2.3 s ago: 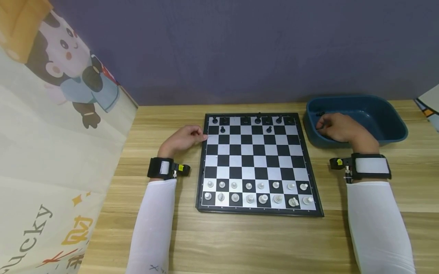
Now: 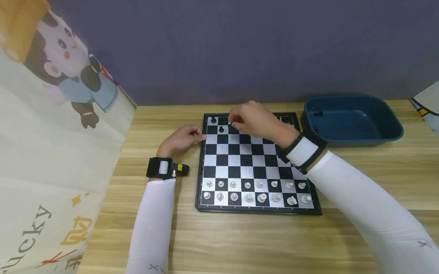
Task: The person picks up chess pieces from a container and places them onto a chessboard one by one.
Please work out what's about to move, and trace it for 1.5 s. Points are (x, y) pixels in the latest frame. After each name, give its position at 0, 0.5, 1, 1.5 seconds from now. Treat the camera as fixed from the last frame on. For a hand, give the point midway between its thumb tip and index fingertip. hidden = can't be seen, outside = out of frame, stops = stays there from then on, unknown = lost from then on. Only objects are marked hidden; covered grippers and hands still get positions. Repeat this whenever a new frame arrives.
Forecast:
black chess pawn: (230, 126) (213, 126) stops
right hand: (233, 124) (214, 121) stops

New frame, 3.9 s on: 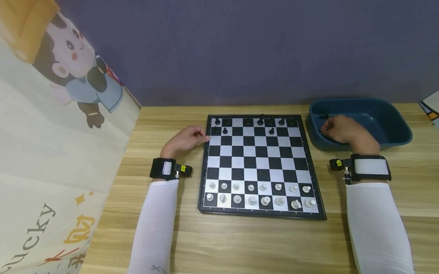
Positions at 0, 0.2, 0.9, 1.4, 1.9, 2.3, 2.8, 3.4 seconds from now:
black chess pawn: hidden (322, 130) (325, 124) (323, 117) (312, 110) (304, 109) (291, 112) (254, 120)
right hand: (328, 130) (329, 131) (330, 119) (331, 113) (319, 105) (310, 107) (297, 108) (258, 117)

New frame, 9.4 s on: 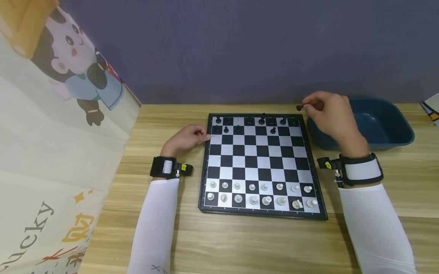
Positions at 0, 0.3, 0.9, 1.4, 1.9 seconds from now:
black chess pawn: (300, 107) (288, 109) (259, 124) (250, 129) (250, 129)
right hand: (309, 103) (296, 105) (262, 122) (251, 126) (252, 124)

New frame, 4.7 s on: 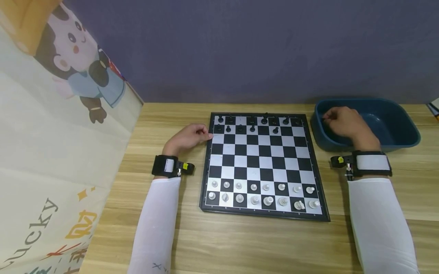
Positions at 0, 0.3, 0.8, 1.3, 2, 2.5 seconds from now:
black chess pawn: (324, 120) (326, 117) (327, 114) (329, 106) (317, 101) (307, 101)
right hand: (330, 116) (332, 114) (332, 111) (338, 104) (326, 97) (316, 97)

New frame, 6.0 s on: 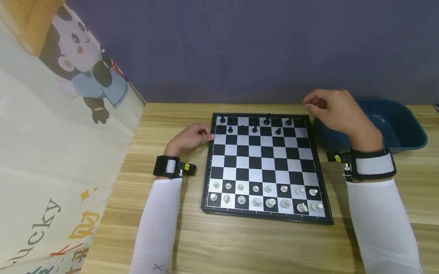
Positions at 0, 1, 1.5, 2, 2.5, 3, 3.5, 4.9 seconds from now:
small black chess piece: hidden hidden hidden (333, 133) (331, 135) (331, 132) (331, 121) (331, 116)
right hand: (308, 103) (329, 129) (337, 137) (337, 139) (336, 136) (338, 131) (337, 123) (334, 110)

